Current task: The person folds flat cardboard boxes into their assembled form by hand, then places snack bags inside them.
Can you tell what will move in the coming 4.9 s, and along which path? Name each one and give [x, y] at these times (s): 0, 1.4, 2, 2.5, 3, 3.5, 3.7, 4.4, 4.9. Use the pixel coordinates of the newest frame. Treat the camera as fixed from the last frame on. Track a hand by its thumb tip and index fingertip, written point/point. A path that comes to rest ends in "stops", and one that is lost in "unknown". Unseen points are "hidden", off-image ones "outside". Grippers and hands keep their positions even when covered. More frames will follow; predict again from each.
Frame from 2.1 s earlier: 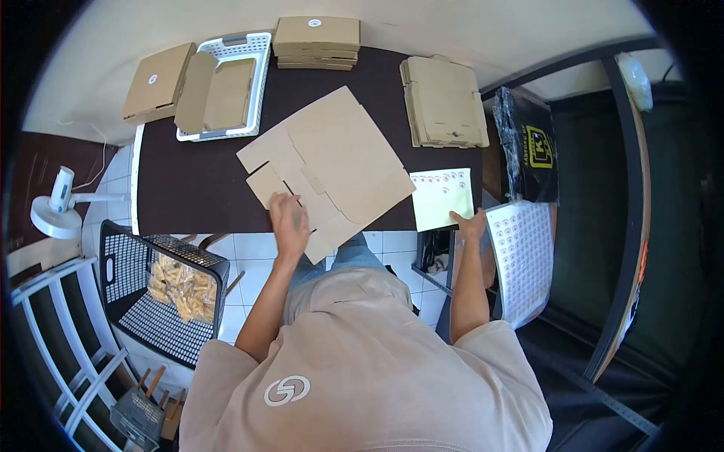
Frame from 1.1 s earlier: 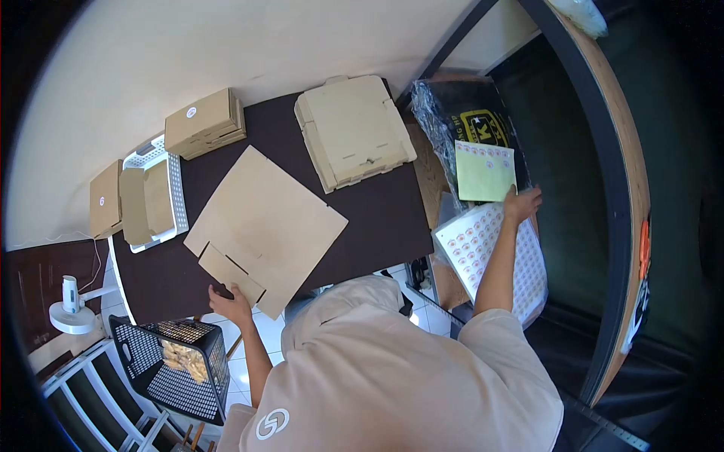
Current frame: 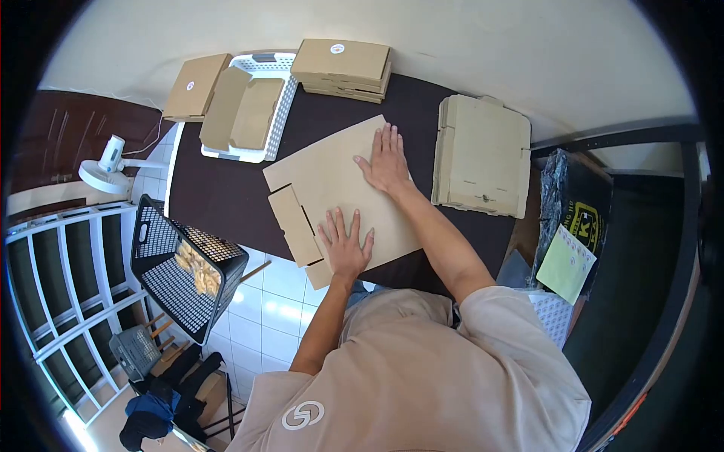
brown folding cardboard box: [339, 198] [360, 222] [361, 220] [368, 216] [363, 213] [365, 211] [367, 213] [370, 222] [372, 212]
left hand: [371, 233]/[357, 211] [408, 255]/[405, 233] [414, 288]/[418, 250] [411, 258]/[404, 240] [407, 244]/[398, 216] [407, 242]/[394, 219] [411, 245]/[396, 222] [416, 287]/[414, 282] [413, 175]/[405, 136]
right hand: [360, 154]/[382, 129] [482, 229]/[460, 224] [461, 211]/[470, 201] [481, 235]/[480, 237] [408, 259]/[407, 253] [403, 259]/[399, 251] [434, 261]/[431, 253] [456, 272]/[455, 269] [431, 274]/[429, 273]

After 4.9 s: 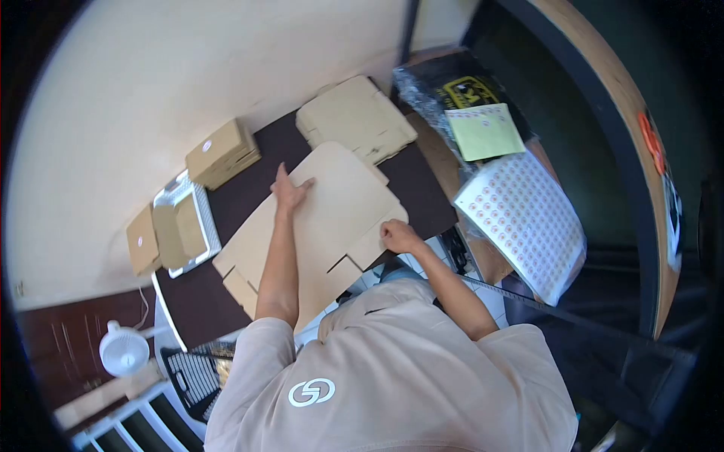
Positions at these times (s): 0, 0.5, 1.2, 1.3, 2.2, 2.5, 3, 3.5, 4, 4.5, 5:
large white sticker sheet pack: [524, 223] [524, 223] [524, 223] [524, 223] [562, 228] [522, 212] stops
left hand: [308, 181]/[281, 162] [354, 209]/[336, 193] [370, 181]/[350, 157] unknown
right hand: [386, 236]/[385, 236] [388, 238]/[385, 236] [392, 234]/[390, 233] [410, 212]/[406, 212] [561, 212]/[549, 200] [472, 208]/[457, 216] [378, 218]/[383, 220] [379, 212]/[384, 212] [373, 177]/[374, 183] [378, 168]/[384, 165] [343, 221]/[346, 218]

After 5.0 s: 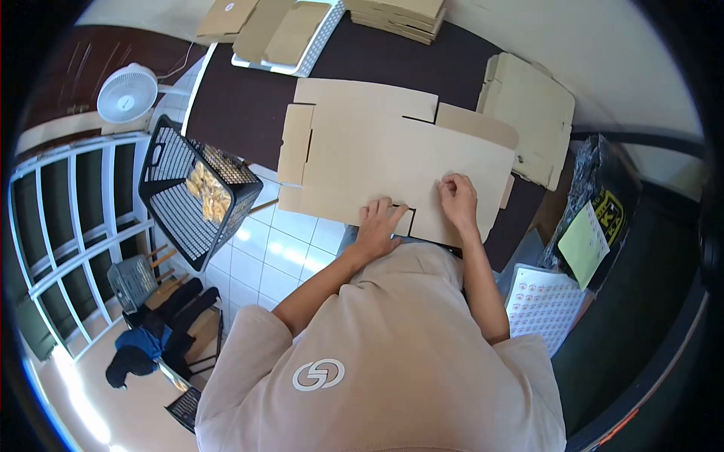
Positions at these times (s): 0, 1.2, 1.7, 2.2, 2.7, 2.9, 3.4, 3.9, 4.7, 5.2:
brown folding cardboard box: [394, 162] [380, 160] [374, 164] [369, 164] [372, 161] [372, 161] [368, 145] [377, 143] [374, 154] [382, 166]
left hand: [400, 237]/[406, 211] [367, 218]/[371, 228] [380, 217]/[384, 223] [357, 224]/[377, 222] [307, 205]/[305, 204] [304, 198]/[302, 200] [349, 184]/[330, 173] [357, 182]/[331, 165] [323, 176]/[310, 170] [344, 113]/[333, 99]
right hand: [443, 181]/[446, 181] [414, 88]/[418, 96] [369, 93]/[381, 96] [365, 80]/[377, 84] [377, 227]/[385, 217] [371, 217]/[371, 204] [376, 181]/[376, 156] [384, 188]/[382, 171] [385, 104]/[379, 90] [394, 128]/[380, 106]

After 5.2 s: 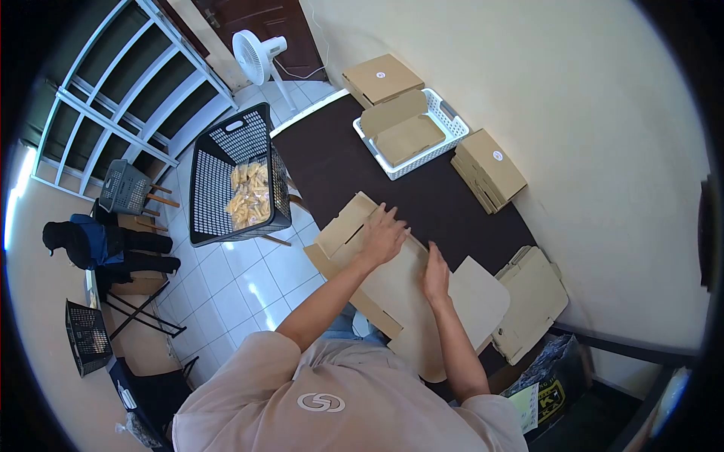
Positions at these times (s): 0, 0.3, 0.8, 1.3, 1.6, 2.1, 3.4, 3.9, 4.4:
brown folding cardboard box: [404, 285] [404, 283] [401, 280] [401, 280] [400, 282] [402, 278] [402, 278] [402, 279] [404, 234]
left hand: [406, 232]/[406, 216] [375, 199]/[366, 189] [370, 219]/[361, 202] [391, 237]/[395, 221] [362, 221]/[347, 202] [344, 232]/[340, 221] [352, 258]/[350, 240] [325, 249]/[326, 239] [378, 308]/[384, 308]
right hand: [429, 263]/[431, 242] [441, 268]/[433, 253] [408, 285]/[424, 263] [408, 287]/[426, 264] [408, 288]/[425, 264] [433, 247]/[442, 238] [466, 262]/[477, 255] [500, 314]/[505, 309] [474, 148]/[474, 129]

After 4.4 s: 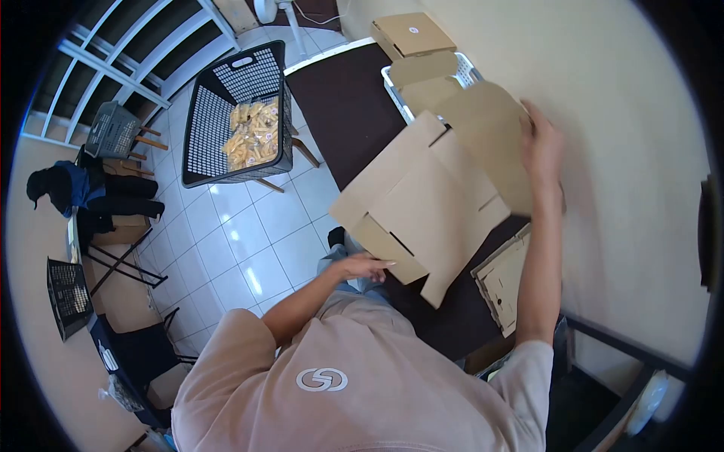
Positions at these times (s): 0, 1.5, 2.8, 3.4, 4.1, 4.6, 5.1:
brown folding cardboard box: [436, 189] [444, 207] [444, 198] [447, 196] [449, 193] [445, 198] [431, 221]
left hand: [392, 263]/[394, 264] [390, 248]/[397, 242] [405, 254]/[406, 247] [419, 244]/[397, 245] [411, 245]/[415, 225] [406, 262]/[406, 253] [394, 210]/[386, 195]
right hand: [524, 120]/[526, 103] [471, 293]/[472, 279] [464, 277]/[460, 266] [449, 276]/[455, 263] [440, 269]/[452, 259] [437, 275]/[442, 269] [471, 260]/[475, 268]

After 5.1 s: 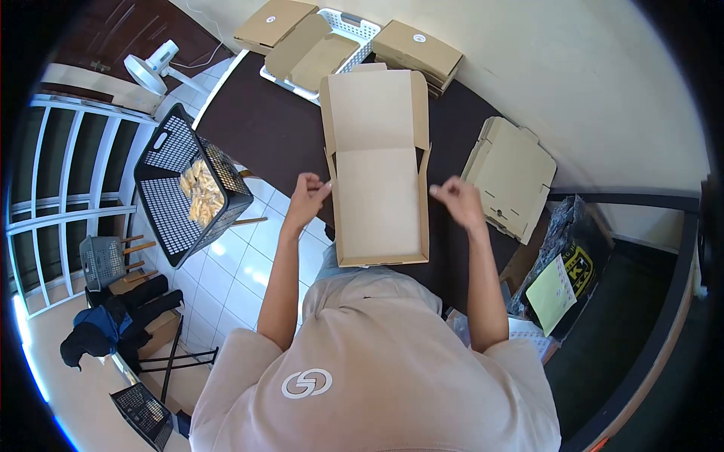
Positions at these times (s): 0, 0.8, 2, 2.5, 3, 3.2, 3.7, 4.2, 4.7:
brown folding cardboard box: [377, 175] [382, 187] [387, 199] [383, 198] [382, 191] [379, 196] [377, 199] [373, 217] [333, 130]
left hand: [332, 187]/[322, 177] [348, 196]/[352, 193] [362, 186]/[332, 178] [341, 168]/[335, 164] [334, 169]/[333, 170] [329, 177]/[329, 171] [333, 187]/[330, 178] [330, 203]/[330, 198] [289, 124]/[284, 126]
right hand: [433, 190]/[444, 195] [446, 144]/[438, 147] [443, 172]/[439, 166] [434, 178]/[437, 167] [425, 174]/[438, 171] [425, 177]/[432, 177] [423, 186]/[427, 179] [412, 199]/[414, 193] [361, 102]/[373, 107]

